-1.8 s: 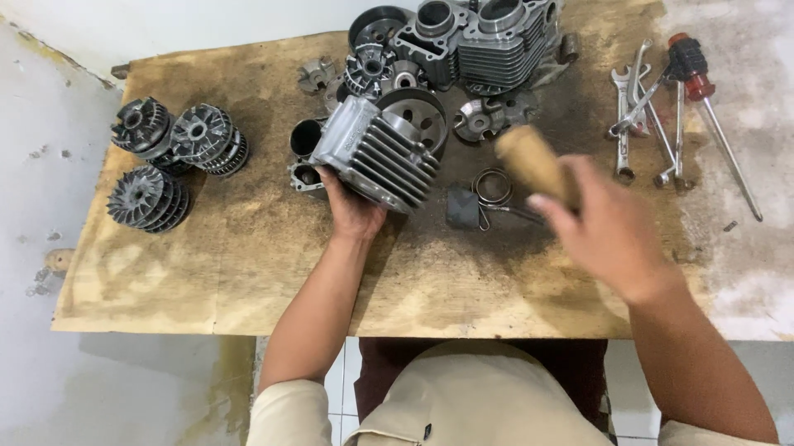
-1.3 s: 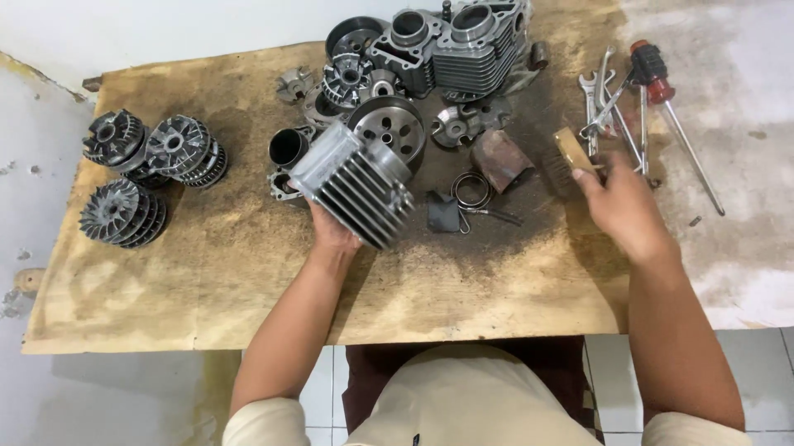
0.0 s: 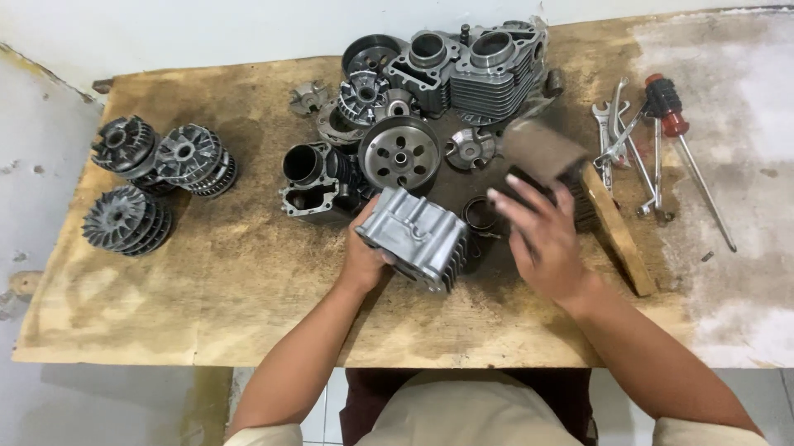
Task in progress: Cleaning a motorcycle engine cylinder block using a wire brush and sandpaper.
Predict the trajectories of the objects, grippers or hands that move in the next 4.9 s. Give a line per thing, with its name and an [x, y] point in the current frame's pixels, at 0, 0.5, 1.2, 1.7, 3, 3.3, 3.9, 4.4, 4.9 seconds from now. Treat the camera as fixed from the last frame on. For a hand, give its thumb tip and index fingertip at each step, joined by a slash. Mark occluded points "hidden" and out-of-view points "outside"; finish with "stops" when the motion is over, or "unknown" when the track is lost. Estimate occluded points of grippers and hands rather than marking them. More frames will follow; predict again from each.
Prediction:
silver finned cylinder block: [414, 238] [421, 238] [420, 239] [422, 243] [422, 244] [432, 254] stops
brown curled sandpaper: [542, 155] [544, 181] [510, 201] [536, 179] [503, 204] [554, 175] [533, 200] [503, 210] [500, 227]
left hand: [396, 270]/[397, 193] [423, 275]/[410, 204] [415, 276]/[410, 207] [419, 279]/[413, 206] [425, 284]/[413, 210] [436, 293]/[420, 215] [444, 284]/[404, 216] stops
right hand: [517, 219]/[498, 203] [503, 248]/[467, 236] [476, 272]/[453, 263] [497, 252]/[475, 235] [471, 289]/[447, 275] [505, 252]/[473, 231] [488, 274]/[459, 257] [452, 286]/[432, 264] [456, 308]/[435, 285]

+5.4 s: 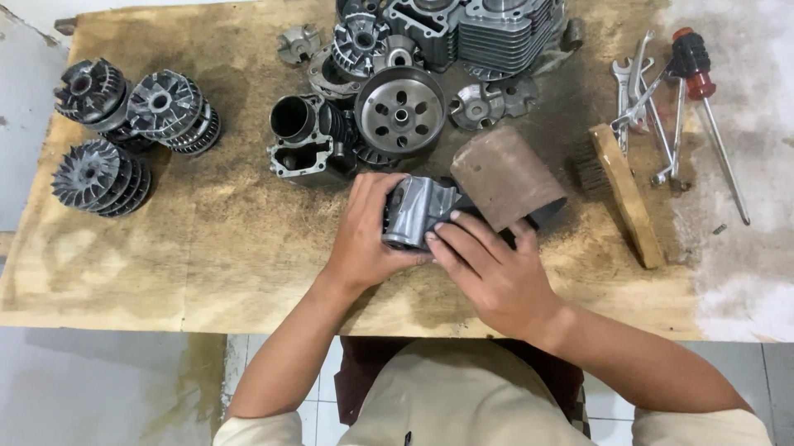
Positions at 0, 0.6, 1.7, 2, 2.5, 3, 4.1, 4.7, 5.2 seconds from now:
silver finned cylinder block: [424, 216] [424, 220] [410, 225] [414, 226] [413, 227] [413, 227] [415, 228] stops
brown curled sandpaper: [507, 178] [533, 174] [464, 145] [471, 149] [467, 156] [465, 153] [467, 160] [479, 158] [473, 167]
left hand: [441, 252]/[407, 178] [436, 262]/[407, 181] [424, 270]/[403, 181] [429, 273]/[406, 182] [427, 272]/[405, 182] [430, 269]/[407, 183] [428, 272]/[407, 185] [432, 274]/[414, 186] [426, 275]/[408, 188]
right hand: [446, 261]/[428, 237] [476, 264]/[454, 239] [447, 236]/[424, 221] [446, 244]/[425, 228] [452, 248]/[429, 233] [441, 241]/[420, 226] [444, 246]/[421, 233] [448, 249]/[427, 236] [467, 262]/[444, 247]

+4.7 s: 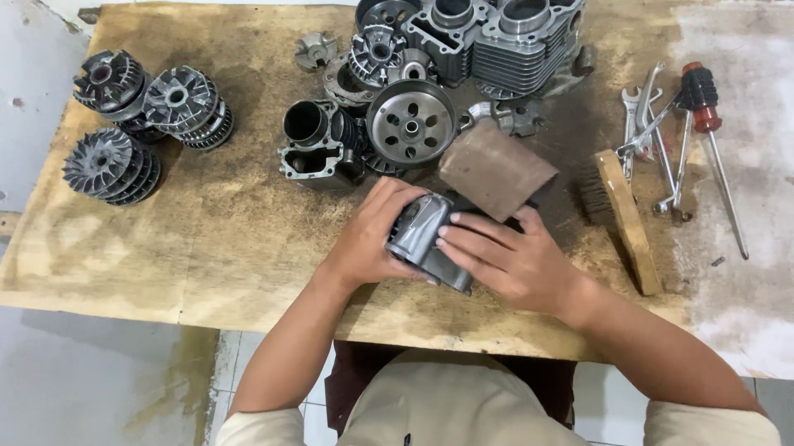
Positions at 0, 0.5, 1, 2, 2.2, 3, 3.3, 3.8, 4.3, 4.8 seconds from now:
silver finned cylinder block: [431, 240] [429, 242] [430, 247] [438, 253] [439, 251] [432, 238] [435, 239] [432, 244] [425, 234] [424, 224]
brown curled sandpaper: [498, 171] [491, 179] [496, 162] [491, 171] [542, 143] [500, 182] [504, 179] [546, 162] [509, 169] [498, 151]
left hand: [442, 283]/[429, 194] [435, 283]/[423, 195] [436, 289]/[426, 202] [442, 291]/[438, 206] [438, 286]/[433, 204] [437, 277]/[429, 191] [445, 275]/[437, 192] [435, 282]/[427, 196] [427, 279]/[421, 188] [422, 268]/[415, 178]
right hand: [460, 259]/[440, 245] [479, 273]/[456, 257] [480, 260]/[461, 236] [503, 271]/[471, 254] [521, 230]/[489, 208] [504, 270]/[477, 244] [513, 275]/[484, 247] [513, 253]/[493, 221] [484, 256]/[460, 238] [498, 225]/[458, 217]

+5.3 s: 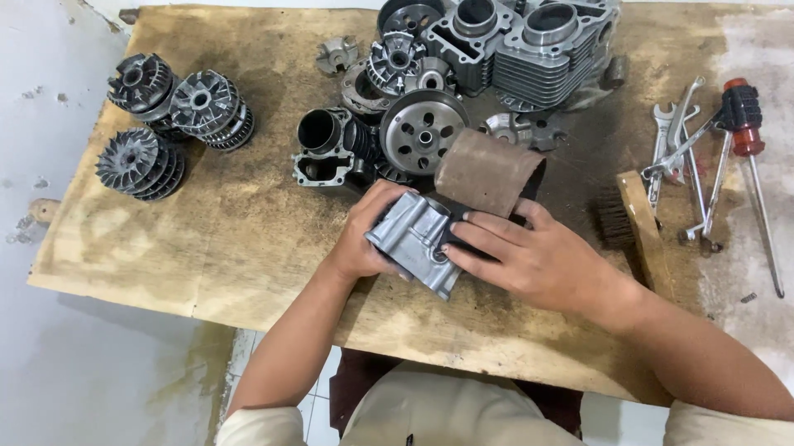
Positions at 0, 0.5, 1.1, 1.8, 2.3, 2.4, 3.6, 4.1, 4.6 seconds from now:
silver finned cylinder block: [417, 242] [420, 240] [416, 243] [422, 266] [422, 270] [420, 269] [435, 271] [441, 279] [444, 284]
brown curled sandpaper: [490, 173] [486, 168] [493, 169] [526, 171] [473, 186] [464, 201] [502, 169] [487, 180] [433, 163]
left hand: [414, 287]/[418, 195] [420, 283]/[419, 197] [423, 286]/[417, 199] [421, 306]/[421, 217] [425, 310]/[420, 219] [429, 308]/[420, 220] [442, 305]/[429, 222] [440, 311]/[434, 223] [445, 316]/[440, 224]
right hand: [492, 250]/[452, 250] [482, 250]/[455, 251] [480, 254]/[449, 245] [495, 262]/[461, 251] [454, 269]/[429, 255] [448, 286]/[422, 270] [463, 263]/[443, 247] [471, 268]/[444, 254] [457, 250]/[439, 262]

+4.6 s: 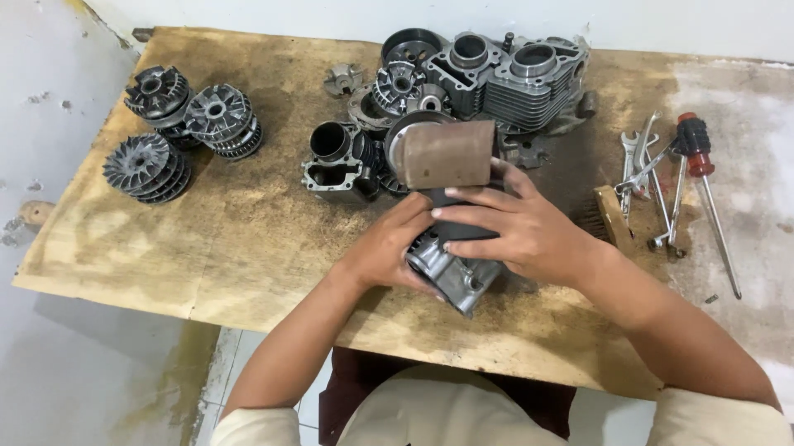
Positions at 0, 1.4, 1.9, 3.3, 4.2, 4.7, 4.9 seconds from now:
silver finned cylinder block: [453, 268] [448, 255] [457, 250] [453, 257] [452, 260] [436, 252] [428, 255]
brown curled sandpaper: [448, 157] [512, 194] [551, 150] [550, 218] [556, 229] [578, 236] [555, 247]
left hand: [454, 296]/[449, 214] [446, 290]/[451, 213] [455, 286]/[453, 207] [460, 300]/[433, 230] [463, 297]/[431, 237] [445, 284]/[403, 231] [436, 288]/[387, 238]
right hand: [466, 235]/[450, 246] [480, 273]/[450, 258] [511, 227]/[498, 217] [505, 274]/[473, 245] [503, 289]/[480, 252] [539, 291]/[531, 244] [547, 286]/[546, 240]

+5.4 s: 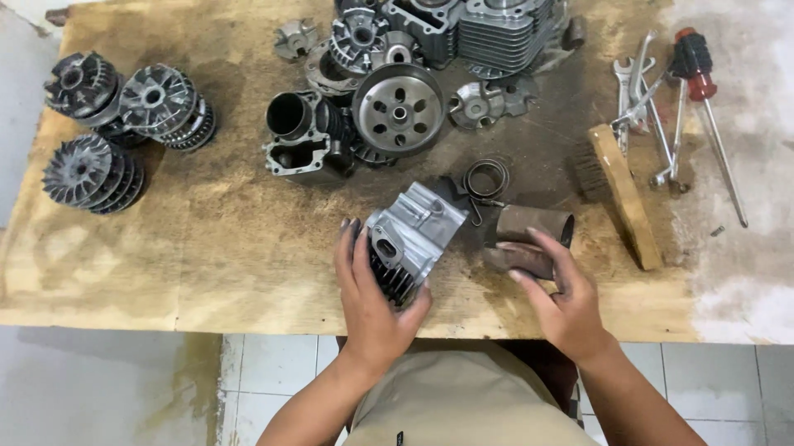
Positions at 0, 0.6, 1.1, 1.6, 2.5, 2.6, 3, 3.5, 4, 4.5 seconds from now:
silver finned cylinder block: [412, 242] [426, 237] [430, 236] [428, 238] [429, 239] [428, 238] [425, 238] stops
brown curled sandpaper: [533, 238] [524, 242] [624, 210] [556, 201] [532, 195] [545, 164] [571, 170] [543, 191] [533, 181] [540, 169]
left hand: [426, 280]/[369, 231] [450, 281]/[394, 217] [463, 287]/[398, 214] [459, 286]/[400, 218] [458, 288]/[401, 216] [457, 287]/[398, 215] [456, 287]/[395, 214] [459, 285]/[398, 209] [459, 281]/[400, 208] [457, 274]/[392, 207]
right hand: [506, 273]/[523, 228] [482, 294]/[485, 288] [518, 273]/[494, 248] [503, 229]/[454, 230] [479, 235]/[449, 236] [526, 192]/[458, 203] [531, 216]/[485, 208] [497, 242]/[464, 236] [502, 215]/[458, 234] [501, 217]/[466, 227]

